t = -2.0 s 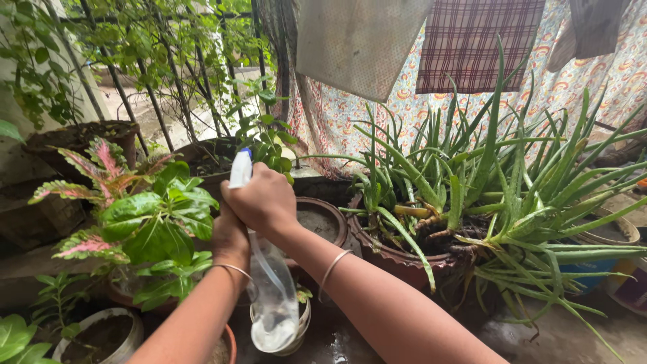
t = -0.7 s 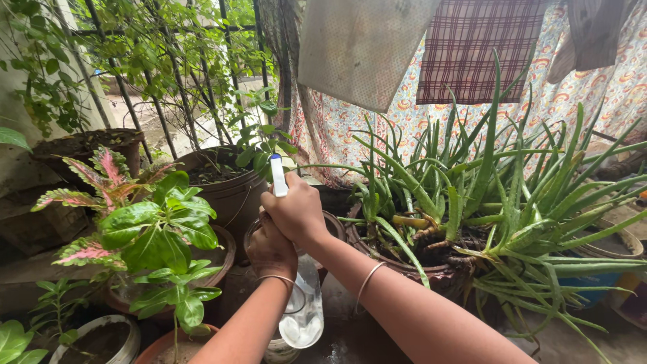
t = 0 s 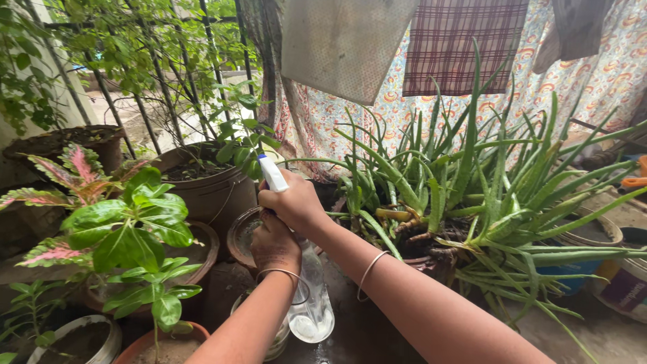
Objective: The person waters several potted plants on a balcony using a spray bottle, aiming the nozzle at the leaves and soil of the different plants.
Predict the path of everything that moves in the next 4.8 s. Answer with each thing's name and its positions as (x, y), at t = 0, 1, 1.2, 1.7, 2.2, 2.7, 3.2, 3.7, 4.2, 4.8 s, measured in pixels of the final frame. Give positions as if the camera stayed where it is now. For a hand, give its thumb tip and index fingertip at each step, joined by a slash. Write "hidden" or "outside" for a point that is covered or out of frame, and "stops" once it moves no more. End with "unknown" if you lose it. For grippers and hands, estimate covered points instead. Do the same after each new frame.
clear spray bottle with white and blue nozzle: (298, 253) (343, 263) (348, 264) (354, 267) (357, 273) (343, 277) (299, 280) (277, 280) (272, 252) (245, 189)
left hand: (263, 206)/(284, 227) (309, 217)/(325, 239) (314, 216)/(327, 238) (323, 221)/(332, 241) (324, 223)/(333, 240) (308, 230)/(321, 253) (271, 227)/(277, 246) (253, 222)/(259, 237) (246, 200)/(250, 208) (271, 189)/(242, 163)
right hand: (262, 195)/(264, 188) (309, 209)/(306, 207) (315, 211)/(312, 208) (323, 216)/(319, 214) (325, 220)/(322, 221) (307, 227)/(310, 225) (272, 215)/(276, 213) (250, 214)/(253, 212) (240, 185)/(244, 178) (205, 105)/(213, 98)

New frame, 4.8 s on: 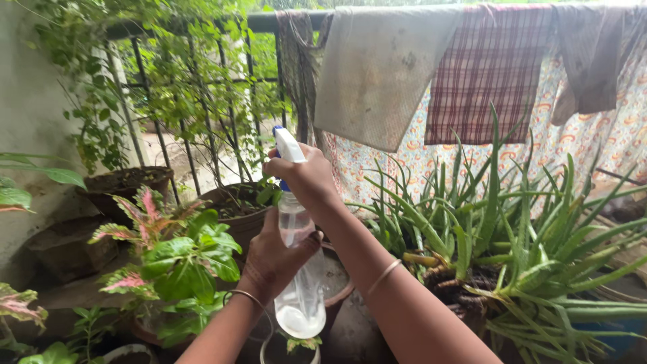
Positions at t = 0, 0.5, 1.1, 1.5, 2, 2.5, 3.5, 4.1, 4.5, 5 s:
clear spray bottle with white and blue nozzle: (295, 235) (253, 211) (179, 176) (150, 177) (145, 185) (197, 173) (230, 165) (283, 169) (300, 179) (303, 185)
left hand: (318, 236)/(293, 212) (282, 190)/(266, 182) (208, 156)/(186, 143) (171, 155)/(161, 146) (162, 159)/(157, 150) (217, 163)/(184, 144) (258, 169)/(223, 142) (309, 175)/(271, 140) (324, 182)/(292, 153) (329, 182)/(297, 159)
right hand: (269, 166)/(274, 160) (226, 144)/(239, 125) (150, 113)/(161, 99) (124, 113)/(137, 107) (99, 122)/(117, 105) (158, 114)/(175, 106) (213, 106)/(226, 99) (275, 112)/(279, 105) (292, 125)/(297, 116) (293, 130)/(296, 120)

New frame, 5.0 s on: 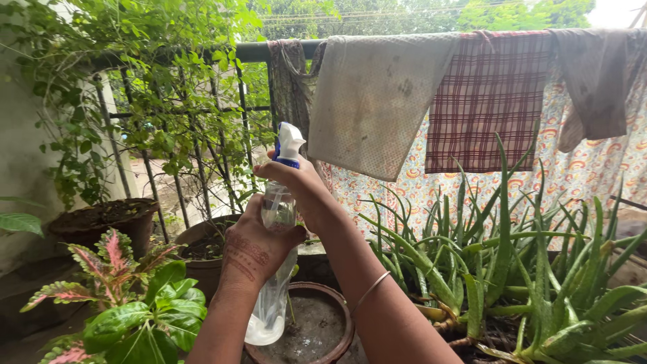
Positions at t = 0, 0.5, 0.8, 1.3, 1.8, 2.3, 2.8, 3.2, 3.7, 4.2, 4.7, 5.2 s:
clear spray bottle with white and blue nozzle: (275, 235) (248, 243) (229, 247) (208, 258) (199, 262) (203, 251) (202, 232) (195, 222) (224, 219) (274, 217) (277, 211) (239, 217)
left hand: (306, 232)/(270, 203) (282, 235)/(242, 210) (262, 239)/(222, 212) (244, 242)/(205, 213) (233, 242)/(196, 218) (239, 232)/(205, 213) (242, 226)/(197, 197) (236, 217)/(194, 183) (261, 217)/(223, 189) (306, 215)/(273, 189) (311, 207)/(269, 188) (276, 211)/(237, 183)
right hand: (261, 170)/(269, 156) (229, 174)/(235, 167) (208, 176)/(217, 174) (187, 183)/(190, 181) (174, 189)/(173, 185) (180, 176)/(186, 168) (182, 171)/(192, 157) (167, 167)/(178, 147) (197, 170)/(209, 142) (254, 172)/(259, 150) (257, 166)/(260, 143) (214, 157)/(225, 130)

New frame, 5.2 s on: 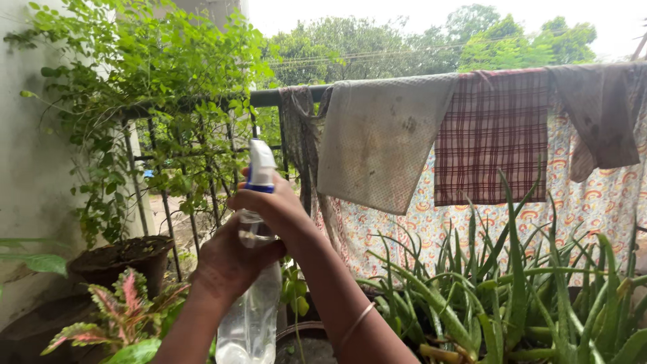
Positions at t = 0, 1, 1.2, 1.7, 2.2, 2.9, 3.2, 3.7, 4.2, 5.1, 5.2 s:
clear spray bottle with white and blue nozzle: (255, 255) (204, 263) (218, 258) (188, 236) (175, 230) (168, 235) (172, 231) (185, 239) (209, 241) (252, 245) (252, 245)
left hand: (289, 249)/(253, 222) (244, 247)/(223, 222) (255, 246)/(204, 225) (218, 242)/(182, 203) (206, 235)/(185, 214) (201, 232)/(182, 212) (205, 229)/(187, 208) (216, 238)/(196, 215) (240, 240)/(216, 215) (279, 243)/(259, 222) (281, 243)/(258, 221)
right hand: (235, 201)/(244, 175) (177, 202)/(193, 185) (189, 196)/(202, 178) (152, 174)/(179, 168) (145, 185)/(165, 163) (126, 182)/(154, 163) (133, 176)/(156, 151) (149, 190)/(171, 160) (176, 195)/(192, 167) (227, 198)/(240, 175) (227, 197)/(236, 173)

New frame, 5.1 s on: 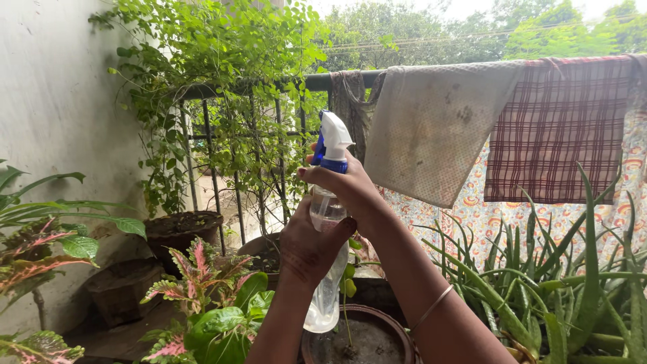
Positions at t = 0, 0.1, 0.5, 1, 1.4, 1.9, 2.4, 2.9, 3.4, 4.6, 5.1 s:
clear spray bottle with white and blue nozzle: (327, 222) (327, 222) (298, 220) (256, 214) (215, 205) (183, 205) (230, 226) (282, 237) (309, 247) (338, 268) (345, 279)
left hand: (355, 222)/(331, 201) (356, 223)/(330, 200) (326, 220)/(301, 199) (287, 216)/(265, 199) (247, 205)/(236, 176) (213, 202)/(211, 179) (260, 223)/(252, 202) (311, 226)/(300, 209) (341, 235)/(317, 218) (366, 262)/(341, 245) (371, 270)/(347, 259)
right hand: (307, 174)/(316, 153) (308, 173)/(313, 150) (277, 171)/(285, 148) (227, 162)/(245, 137) (183, 150)/(210, 132) (144, 148)/(182, 134) (202, 173)/(224, 155) (257, 186)/(269, 172) (285, 196)/(292, 180) (325, 227)/(328, 215) (329, 237)/(331, 227)

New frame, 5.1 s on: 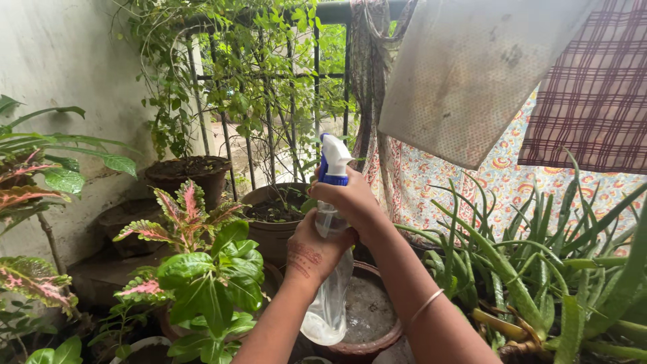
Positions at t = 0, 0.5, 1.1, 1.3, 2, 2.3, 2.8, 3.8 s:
clear spray bottle with white and blue nozzle: (330, 239) (322, 249) (319, 252) (321, 254) (333, 260) (338, 263) (332, 259) (291, 277)
left hand: (358, 232)/(336, 217) (350, 237)/(329, 227) (347, 240)/(327, 229) (349, 240)/(332, 229) (360, 242)/(345, 230) (365, 242)/(346, 230) (361, 240)/(342, 231) (317, 244)/(306, 254)
right hand: (314, 192)/(320, 180) (302, 200)/(305, 188) (302, 200)/(306, 190) (299, 203)/(304, 196) (311, 206)/(315, 203) (316, 205)/(318, 206) (308, 201)/(313, 200) (253, 208)/(253, 209)

